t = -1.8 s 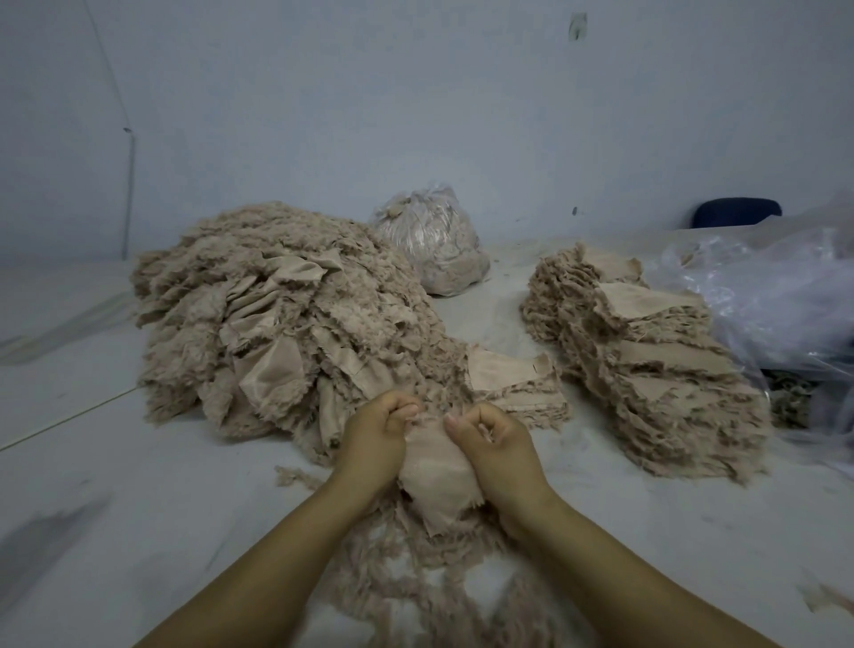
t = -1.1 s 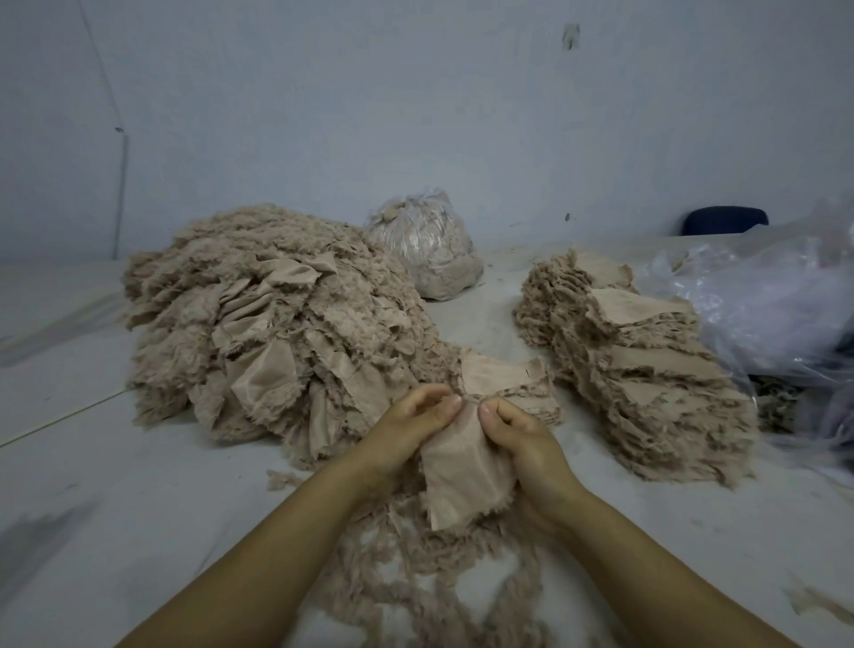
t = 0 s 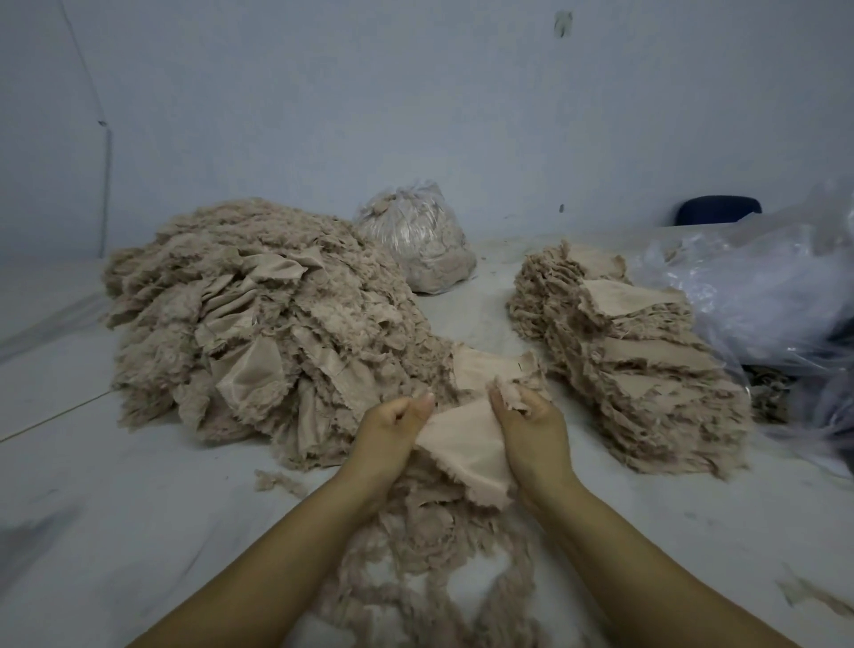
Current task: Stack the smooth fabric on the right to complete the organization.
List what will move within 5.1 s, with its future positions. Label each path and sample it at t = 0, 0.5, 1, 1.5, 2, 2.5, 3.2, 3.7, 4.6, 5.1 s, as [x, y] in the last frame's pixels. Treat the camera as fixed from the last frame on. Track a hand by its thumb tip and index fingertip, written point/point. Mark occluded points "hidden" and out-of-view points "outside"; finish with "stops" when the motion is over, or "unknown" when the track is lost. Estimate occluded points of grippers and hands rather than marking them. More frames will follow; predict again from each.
beige fabric piece: [470, 448] [478, 350] [480, 352] [490, 358] [490, 358] [490, 358] [490, 358] hidden hidden hidden
beige fabric piece: hidden hidden hidden [382, 372] [457, 397] [494, 443] [507, 461] [480, 412] [482, 383] [505, 371]
beige fabric piece: hidden hidden hidden hidden hidden hidden [394, 378] [402, 400] [420, 446] [418, 450]
left hand: [432, 394]/[434, 429] [465, 355]/[435, 333] [435, 379]/[443, 365] [361, 363]/[367, 364] [470, 383]/[447, 353] [425, 453]/[439, 426] [394, 354]/[407, 354] [469, 375]/[477, 397] [466, 370]/[457, 355] [438, 435]/[430, 426]
right hand: [492, 382]/[488, 407] [507, 316]/[487, 334] [511, 372]/[510, 365] [505, 368]/[497, 355] [465, 375]/[443, 391] [502, 380]/[493, 382] [498, 387]/[489, 388] [500, 356]/[491, 386] [495, 347]/[495, 354] [468, 396]/[487, 423]

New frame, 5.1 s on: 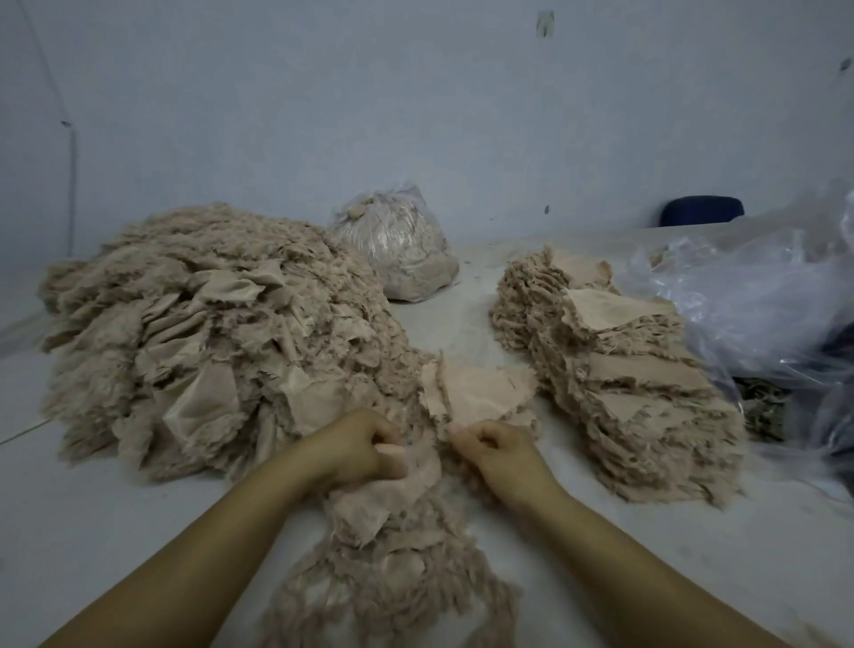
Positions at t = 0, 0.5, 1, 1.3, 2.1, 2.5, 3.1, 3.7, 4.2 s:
beige fabric piece: [387, 488] [425, 460] [420, 447] [396, 431] [443, 421] [470, 399] [459, 367] [581, 222] [580, 278]
small stack of beige fabric pieces: [480, 412] [480, 412] [480, 412] [480, 412] [472, 424] [469, 427] [466, 394] [576, 250] [570, 290]
left hand: [412, 466]/[404, 455] [438, 390]/[453, 402] [407, 378]/[424, 395] [358, 360]/[375, 365] [425, 391]/[426, 377] [444, 374]/[394, 376] [454, 340]/[475, 364] [549, 217]/[542, 221] [565, 265]/[551, 267]
right hand: [444, 423]/[464, 455] [437, 422]/[440, 450] [415, 456]/[407, 471] [405, 503]/[421, 542] [471, 373]/[484, 393] [509, 368]/[517, 374] [482, 352]/[487, 339] [604, 196]/[607, 199] [567, 252]/[561, 255]

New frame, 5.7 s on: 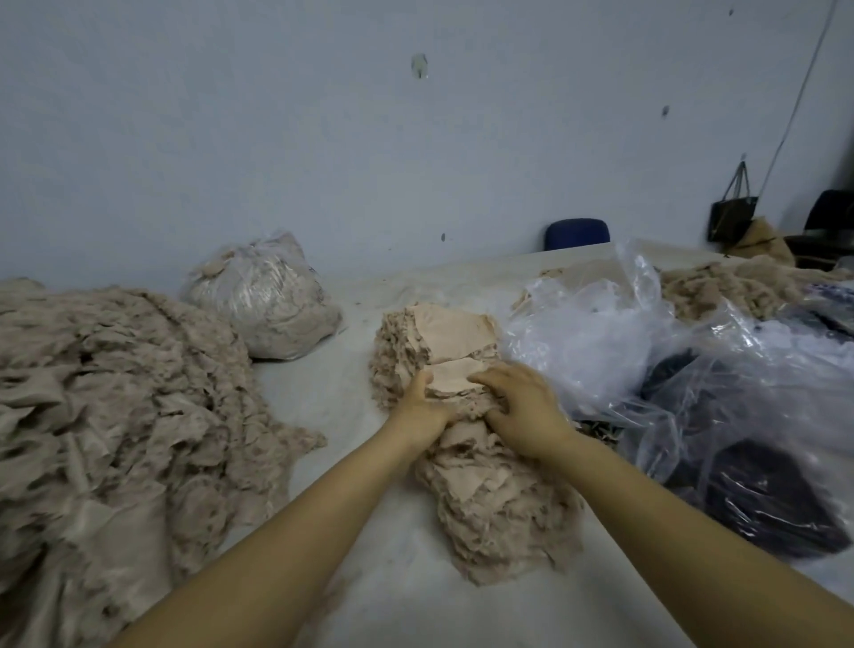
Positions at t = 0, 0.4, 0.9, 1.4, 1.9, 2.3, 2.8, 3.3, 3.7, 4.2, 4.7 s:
bundle of beige fabric pieces: [460, 385] [454, 316] [432, 320] [436, 324] [433, 314] stops
bundle of beige fabric pieces: [474, 441] [474, 441] [474, 441] [474, 441] [474, 441] [489, 428] [470, 386] [479, 389] stops
beige fabric piece: hidden hidden hidden hidden hidden hidden hidden hidden [147, 583] [186, 595] [272, 606]
left hand: [459, 403]/[439, 367] [438, 292]/[449, 306] [438, 324]/[433, 320] [430, 320]/[419, 312] [426, 338]/[397, 350] [479, 423]/[451, 412] [464, 405]/[488, 432] [297, 527]/[291, 483] [201, 548]/[193, 576] [307, 595]/[308, 615] [345, 534]/[348, 512]
right hand: [490, 405]/[471, 370] [490, 315]/[459, 290] [462, 349]/[440, 325] [436, 342]/[433, 321] [465, 348]/[477, 329] [479, 396]/[489, 408] [505, 382]/[508, 359] [322, 538]/[325, 489] [268, 620]/[268, 603] [283, 526]/[273, 561] [330, 553]/[329, 541]

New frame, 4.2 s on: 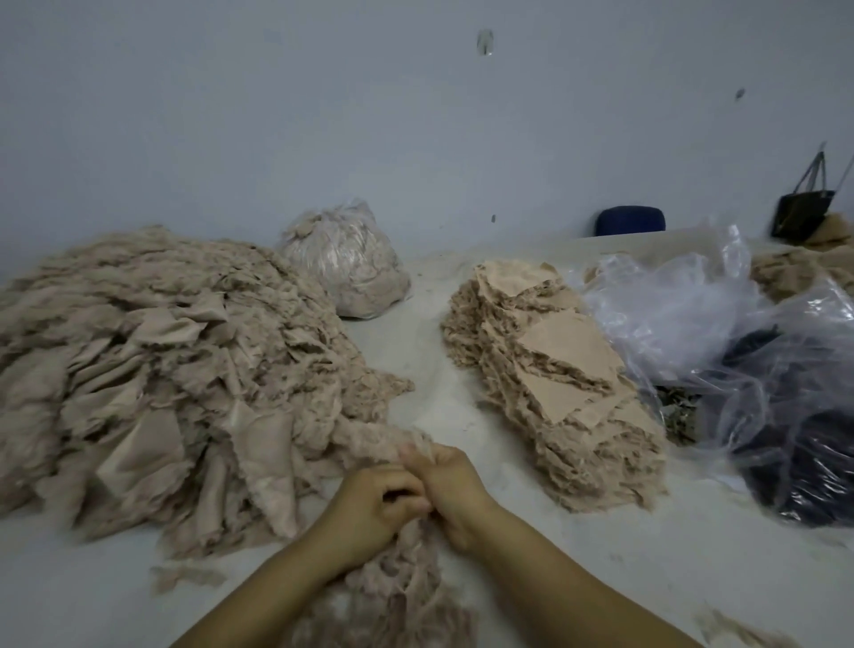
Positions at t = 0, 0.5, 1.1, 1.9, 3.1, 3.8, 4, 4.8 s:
beige fabric piece: [394, 450] [450, 471] [380, 431] [437, 458] [462, 440] stops
beige fabric piece: hidden hidden [453, 493] [443, 535] [443, 535] [413, 495] [412, 495] [344, 435]
left hand: [425, 499]/[432, 510] [459, 451]/[449, 440] [359, 378]/[375, 394] [423, 413]/[419, 423] [381, 486]/[376, 479] [395, 450]/[402, 454] [415, 446]/[429, 452] [341, 389]/[348, 381]
right hand: [399, 443]/[399, 467] [449, 464]/[440, 459] [447, 516]/[475, 539] [475, 444]/[470, 449] [426, 475]/[428, 475] [411, 453]/[410, 470] [414, 439]/[412, 456] [458, 466]/[453, 526]

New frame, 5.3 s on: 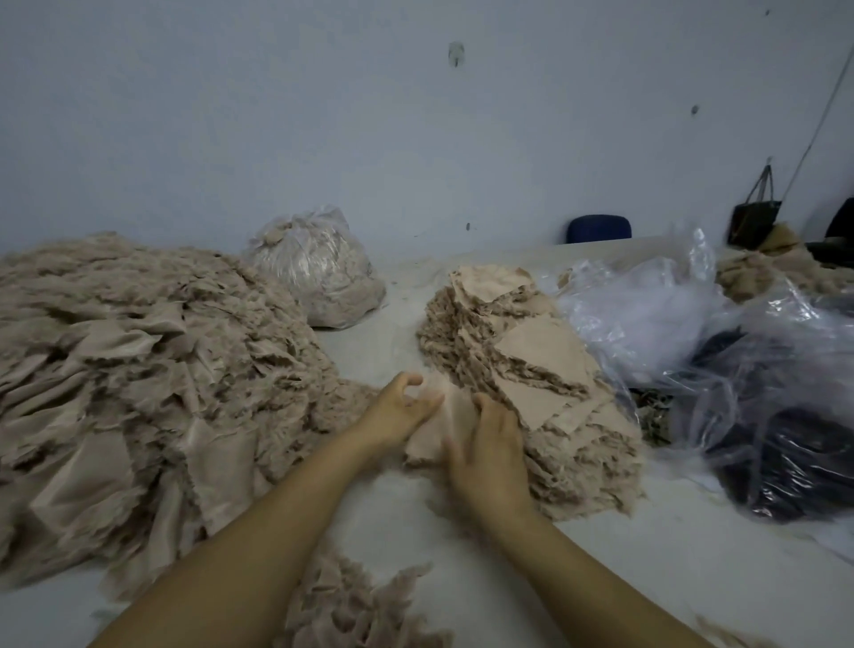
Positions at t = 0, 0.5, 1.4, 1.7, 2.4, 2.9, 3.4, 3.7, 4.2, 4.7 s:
beige fabric piece: [440, 425] [421, 438] [419, 435] [419, 435] [419, 435] [419, 435] hidden hidden hidden hidden
beige fabric piece: hidden hidden [308, 499] [341, 511] [368, 500] [365, 525] [384, 506] [401, 469] [398, 427] [379, 450]
beige fabric piece: hidden hidden hidden hidden hidden [328, 530] [328, 497] [322, 528] [322, 503] [354, 508]
left hand: [440, 393]/[427, 384] [332, 450]/[334, 454] [283, 466]/[298, 449] [352, 447]/[341, 408] [388, 472]/[384, 447] [359, 439]/[366, 440] [328, 438]/[334, 436] [364, 440]/[373, 439] [332, 424]/[336, 459] [348, 454]/[348, 432]
right hand: [451, 430]/[474, 391] [422, 470]/[428, 456] [355, 496]/[382, 506] [367, 462]/[363, 484] [391, 446]/[383, 468] [386, 442]/[388, 469] [412, 431]/[404, 448] [419, 403]/[405, 417] [445, 375]/[436, 394] [406, 491]/[415, 525]

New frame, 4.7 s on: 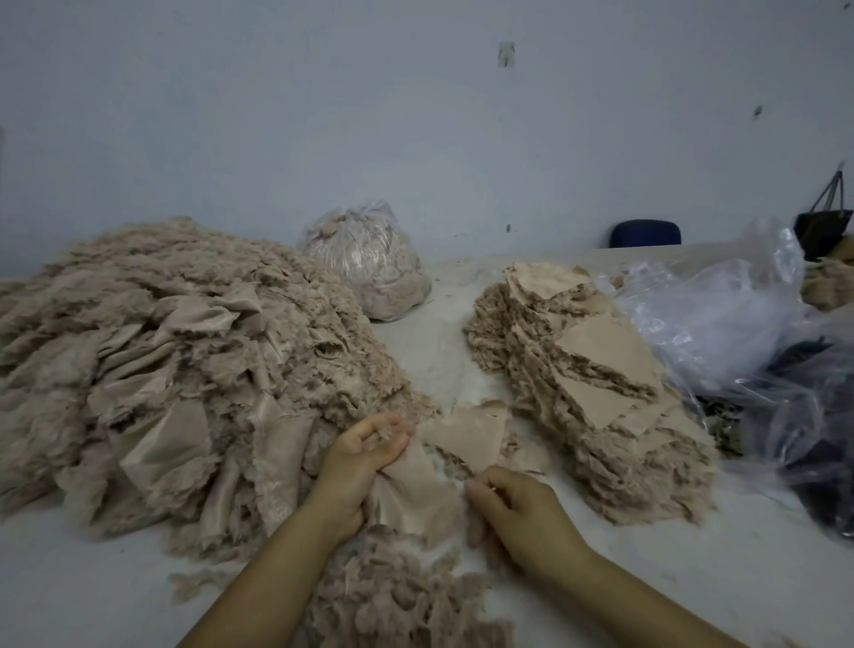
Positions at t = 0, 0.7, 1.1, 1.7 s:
beige fabric piece: [412, 494] [470, 489] [454, 493] [466, 433]
left hand: [407, 440]/[406, 419] [389, 418]/[395, 422] [446, 435]/[419, 475] [423, 466]/[410, 500]
right hand: [466, 481]/[475, 515] [483, 424]/[491, 454] [473, 421]/[463, 444] [494, 424]/[501, 396]

